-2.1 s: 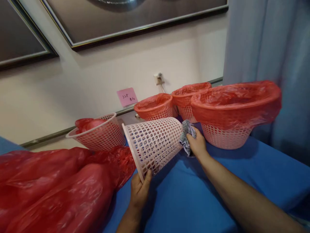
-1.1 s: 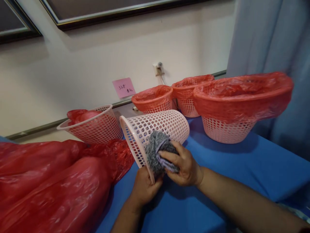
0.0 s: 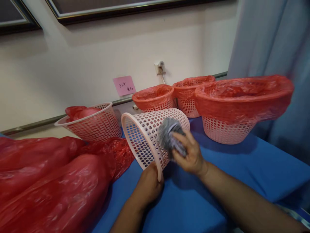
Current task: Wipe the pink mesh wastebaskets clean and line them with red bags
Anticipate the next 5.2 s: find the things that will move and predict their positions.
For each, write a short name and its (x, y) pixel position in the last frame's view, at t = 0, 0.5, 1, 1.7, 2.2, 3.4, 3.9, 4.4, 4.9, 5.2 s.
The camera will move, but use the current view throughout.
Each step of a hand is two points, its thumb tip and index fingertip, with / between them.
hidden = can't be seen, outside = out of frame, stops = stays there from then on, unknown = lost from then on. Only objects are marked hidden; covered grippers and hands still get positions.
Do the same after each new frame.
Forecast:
gray cleaning cloth: (171, 137) (173, 135) (164, 154) (166, 150) (180, 131) (157, 159) (171, 137) (154, 164) (171, 138) (183, 131)
left hand: (162, 176)/(171, 161) (157, 165)/(160, 155) (166, 177)/(171, 163) (161, 182)/(174, 161) (168, 185)/(173, 161) (159, 171)/(167, 159) (166, 179)/(168, 158) (160, 174)/(163, 163) (159, 169)/(164, 159) (158, 169)/(165, 159)
right hand: (176, 147)/(174, 132) (177, 144)/(175, 131) (168, 169)/(163, 152) (171, 164)/(164, 149) (180, 139)/(180, 126) (164, 175)/(156, 158) (178, 143)/(176, 129) (166, 177)/(155, 164) (174, 149)/(172, 134) (183, 134)/(183, 123)

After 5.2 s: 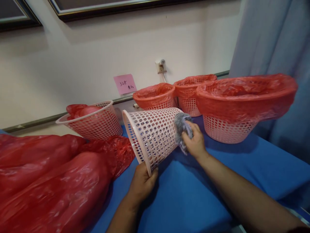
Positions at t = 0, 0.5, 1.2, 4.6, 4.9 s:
gray cleaning cloth: (184, 130) (166, 150) (161, 151) (163, 156) (185, 130)
left hand: (159, 168)/(165, 158) (163, 176)/(170, 160) (154, 165)/(155, 155) unknown
right hand: (184, 133)/(184, 122) (170, 168)/(163, 153) (169, 162)/(162, 147) (169, 171)/(160, 156) (185, 131)/(185, 121)

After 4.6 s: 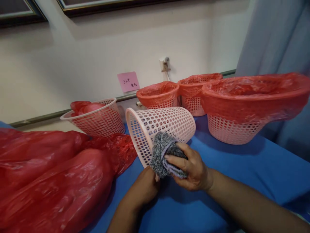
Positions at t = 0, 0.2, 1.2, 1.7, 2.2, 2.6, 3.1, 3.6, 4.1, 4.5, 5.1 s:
pink mesh wastebasket: hidden (157, 135) (161, 134) (160, 133) (158, 132) (164, 134) (159, 134) (159, 136) (155, 133) (160, 135) (159, 133)
gray cleaning cloth: (167, 155) (189, 129) (189, 126) (159, 159) (169, 141) (167, 150) (195, 126) (189, 127) (167, 146) (157, 168) (166, 146)
right hand: (172, 170)/(165, 155) (189, 130)/(189, 120) (189, 132)/(189, 120) (168, 175)/(158, 159) (174, 155)/(170, 138) (175, 169)/(167, 153) (193, 125)/(195, 116) (189, 132)/(189, 120) (172, 161)/(164, 146) (168, 183)/(158, 171) (172, 161)/(168, 145)

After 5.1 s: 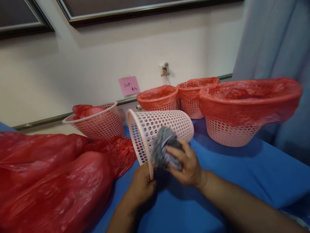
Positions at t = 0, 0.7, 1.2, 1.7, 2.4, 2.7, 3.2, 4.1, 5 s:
pink mesh wastebasket: (159, 136) (152, 139) (159, 137) (158, 136) (157, 135) (159, 138) (156, 140) (152, 139) (159, 136)
gray cleaning cloth: (166, 148) (172, 143) (187, 131) (167, 147) (163, 156) (167, 153) (192, 132) (164, 153) (168, 156)
left hand: (158, 178)/(169, 163) (154, 164)/(153, 153) (156, 171)/(164, 164) unknown
right hand: (171, 164)/(167, 147) (174, 153)/(171, 137) (186, 137)/(186, 125) (173, 159)/(169, 143) (170, 175)/(159, 161) (172, 175)/(164, 157) (191, 129)/(191, 123) (171, 171)/(164, 153) (172, 171)/(165, 155)

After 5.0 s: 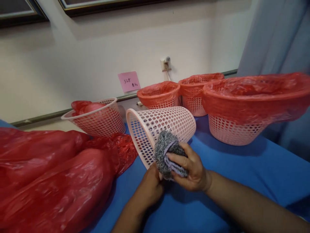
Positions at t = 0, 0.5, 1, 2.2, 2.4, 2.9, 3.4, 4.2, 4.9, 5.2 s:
pink mesh wastebasket: (160, 133) (160, 133) (160, 133) (158, 133) (159, 135) (160, 134) (156, 135) (156, 135) (154, 138) (154, 139)
gray cleaning cloth: (170, 155) (172, 140) (170, 142) (174, 135) (194, 126) (164, 157) (190, 128) (185, 129) (170, 146) (171, 154)
left hand: (166, 176)/(176, 161) (164, 172)/(173, 158) (159, 162)/(160, 155) (162, 172)/(170, 156) (161, 173)/(171, 155) (166, 172)/(164, 160) (161, 166)/(164, 154) (162, 175)/(171, 155) (165, 174)/(169, 161) unknown
right hand: (174, 169)/(167, 153) (177, 153)/(175, 136) (176, 154)/(171, 139) (180, 146)/(176, 131) (192, 126)/(193, 117) (171, 174)/(162, 159) (189, 127)/(192, 118) (184, 135)/(187, 123) (175, 159)/(170, 143) (177, 163)/(171, 148)

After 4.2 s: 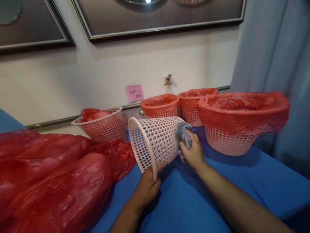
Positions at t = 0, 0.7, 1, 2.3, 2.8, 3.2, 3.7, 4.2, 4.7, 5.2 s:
gray cleaning cloth: (183, 138) (168, 151) (169, 159) (192, 139) (184, 138) (168, 155) (189, 137) (169, 148) (167, 152) (189, 137)
left hand: (160, 181)/(170, 161) (163, 178)/(167, 167) unknown
right hand: (182, 143)/(185, 132) (172, 165)/(168, 149) (174, 168)/(168, 152) (190, 135)/(192, 129) (185, 143)/(185, 131) (171, 171)/(166, 153) (188, 138)/(190, 129) (174, 160)/(169, 145) (170, 168)/(166, 150) (188, 138)/(191, 128)

